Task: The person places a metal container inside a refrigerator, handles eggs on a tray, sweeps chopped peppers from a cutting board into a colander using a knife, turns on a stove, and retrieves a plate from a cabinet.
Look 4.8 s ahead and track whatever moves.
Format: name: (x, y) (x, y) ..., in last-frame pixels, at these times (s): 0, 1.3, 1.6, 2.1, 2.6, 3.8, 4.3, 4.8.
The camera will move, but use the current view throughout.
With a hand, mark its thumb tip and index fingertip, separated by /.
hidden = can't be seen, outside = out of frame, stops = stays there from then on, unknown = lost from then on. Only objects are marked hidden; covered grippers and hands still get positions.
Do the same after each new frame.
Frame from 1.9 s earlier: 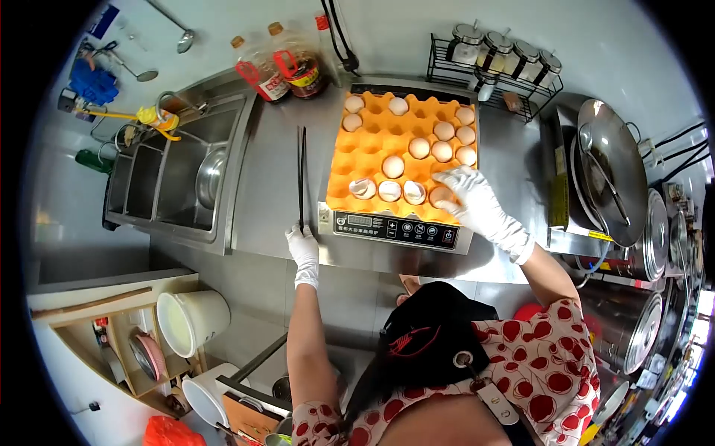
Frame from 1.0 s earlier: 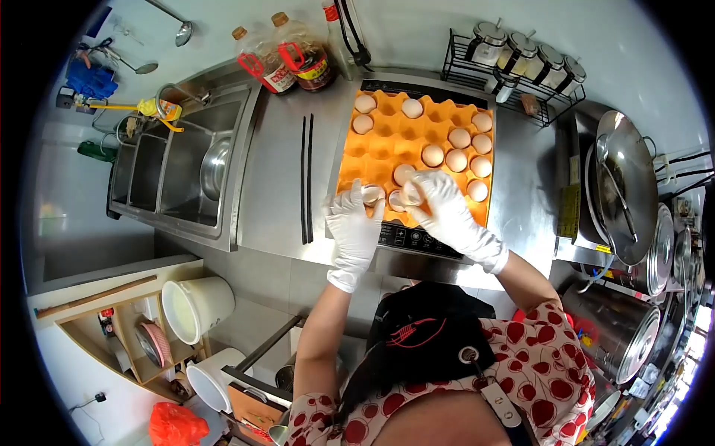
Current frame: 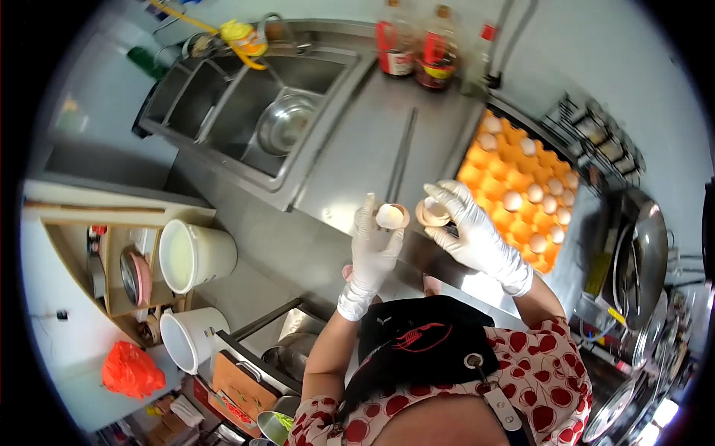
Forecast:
orange egg tray with eggs: (517, 190) (517, 190) (517, 190) (517, 190) (517, 190) (517, 190) (496, 177) (488, 167)
cracked eggshell: (391, 216) (132, 181) (110, 130) hidden hidden hidden hidden hidden
left hand: (398, 231)/(370, 195) (133, 180)/(125, 180) (114, 128)/(107, 132) (164, 122)/(167, 121) (196, 156)/(199, 154) (419, 152)/(426, 146) (442, 134)/(443, 137) (425, 128)/(429, 130)
right hand: (431, 230)/(430, 189) (136, 159)/(135, 144) (159, 130)/(162, 118) (172, 130)/(180, 123) (193, 232)/(203, 236) (533, 259)/(543, 261) (554, 202)/(546, 202) (546, 203)/(540, 203)

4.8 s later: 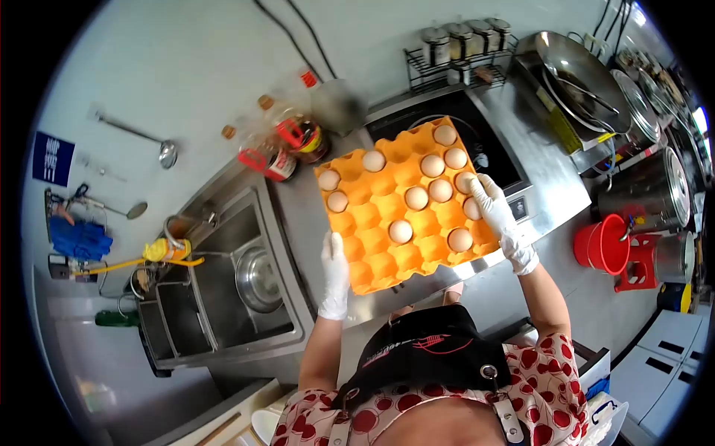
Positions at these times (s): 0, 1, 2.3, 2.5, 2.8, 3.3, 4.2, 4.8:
pair of long black chopsticks: (346, 243) (369, 212) (476, 164) (473, 170) hidden hidden hidden (453, 196)
orange egg tray with eggs: (404, 203) (334, 275) (355, 242) (364, 245) (376, 254) stops
metal pot of green vegetables: outside outside outside outside outside outside (576, 406) (589, 179)
left hand: (334, 234)/(340, 226) (287, 305)/(292, 298) (312, 262)/(308, 260) (322, 259)/(305, 250) (507, 211)/(506, 191) (623, 315)/(621, 310) (606, 360)/(606, 358) (560, 224)/(559, 213)
right hand: (471, 180)/(468, 177) (385, 248)/(389, 241) (496, 190)/(496, 189) (500, 190)/(500, 188) (571, 245)/(572, 243) (577, 441)/(582, 441) (569, 431)/(572, 425) (615, 207)/(608, 205)

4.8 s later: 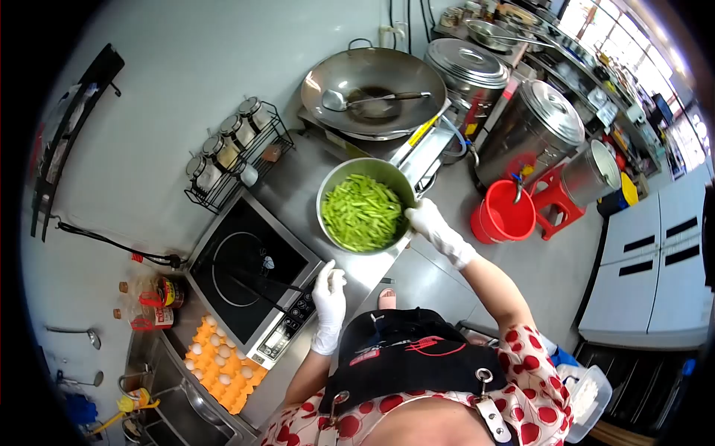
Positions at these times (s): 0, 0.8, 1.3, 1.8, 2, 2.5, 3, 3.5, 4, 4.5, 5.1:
metal pot of green vegetables: (365, 206) (315, 186) (315, 186) (315, 186) (315, 186) (315, 186) (315, 186) (315, 186) (315, 186) hidden hidden
metal wok spatula: (369, 100) (369, 100) (377, 87) (410, 77) (393, 69) (390, 80) (393, 91) hidden hidden hidden hidden
left hand: (337, 274)/(334, 262) (348, 242)/(341, 236) (390, 227)/(381, 224) (389, 236)/(380, 233) (388, 249)/(379, 246) (389, 273)/(381, 271) (388, 289)/(380, 286) (418, 314)/(411, 317) (497, 382)/(491, 384) outside outside
right hand: (409, 214)/(404, 215) (395, 100)/(396, 96) (411, 82)/(410, 82) (441, 62)/(440, 61) (432, 60)/(432, 60) (425, 73)/(424, 71) (430, 85)/(430, 86) (368, 145)/(383, 138) (401, 372)/(401, 382) outside outside

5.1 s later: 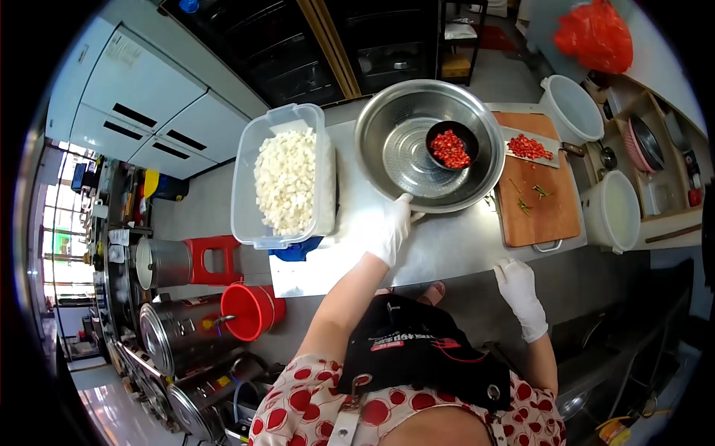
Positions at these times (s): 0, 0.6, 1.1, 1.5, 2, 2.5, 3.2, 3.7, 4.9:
cleaver with wooden handle: (538, 148) (538, 148) (537, 148) (525, 154) (548, 153) (526, 140) (467, 141) (498, 155) (503, 151)
left hand: (408, 193)/(411, 193) (408, 241)/(416, 252) (505, 222)/(503, 219) (533, 180)/(530, 178) (538, 165)/(533, 162) (475, 152)/(468, 147) (428, 144)/(423, 138) (398, 141)/(398, 139) (423, 138)/(423, 134)
right hand: (496, 267)/(497, 263) (524, 257)/(525, 257) (580, 166)/(584, 149) (569, 158)/(569, 150) (589, 164)/(589, 159) (580, 148)/(580, 139) (528, 154)/(530, 146) (554, 166)/(555, 158) (558, 164)/(559, 154)

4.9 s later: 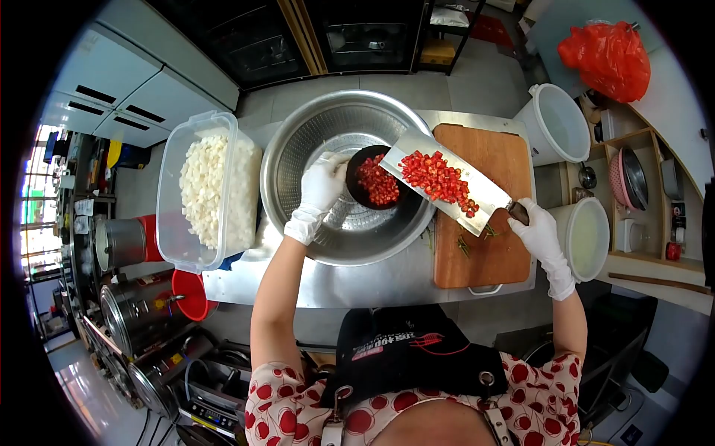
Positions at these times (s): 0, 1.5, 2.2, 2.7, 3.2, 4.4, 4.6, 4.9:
left hand: (345, 164)/(348, 158) (388, 180)/(392, 168) (374, 178)/(378, 170) (386, 174)/(391, 164) (374, 178)/(379, 169) (385, 180)/(392, 171) (377, 182)/(385, 174) (366, 174)/(376, 170)
right hand: (512, 220)/(518, 206) (497, 208)/(503, 192) (508, 210)/(513, 197) (506, 214)/(511, 200) (510, 214)/(517, 199) (504, 212)/(510, 196) (508, 213)/(513, 197) (509, 215)/(515, 199)

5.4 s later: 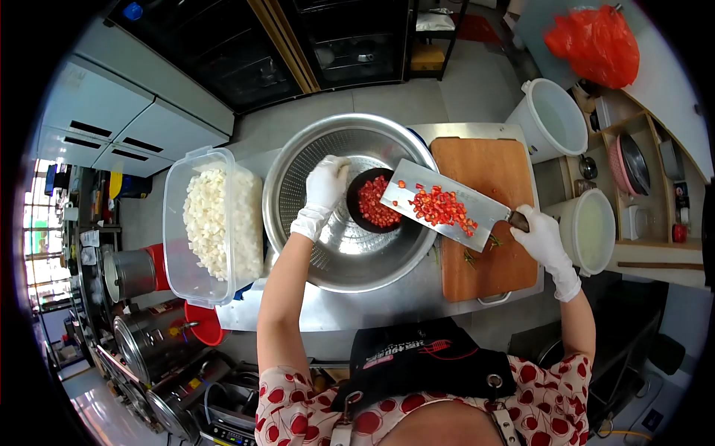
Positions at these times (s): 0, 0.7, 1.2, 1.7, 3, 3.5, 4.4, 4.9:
small black bowl of chopped chilies: (378, 201) (378, 201) (378, 201) (378, 201) (363, 278) hidden hidden hidden
cleaver with wooden handle: (449, 206) (479, 185) (486, 188) (500, 185) hidden hidden hidden hidden
left hand: (350, 167)/(350, 163) (371, 167)/(371, 163) (366, 178)/(369, 175) (346, 241)/(347, 230) (313, 424)/(319, 421) outside outside outside
right hand: (515, 229)/(519, 214) (535, 225)/(541, 213) (532, 234)/(537, 222) (532, 226)/(538, 214) (327, 333)/(348, 331) (237, 404)/(234, 405) (246, 441)/(244, 438) (219, 427)/(220, 424)

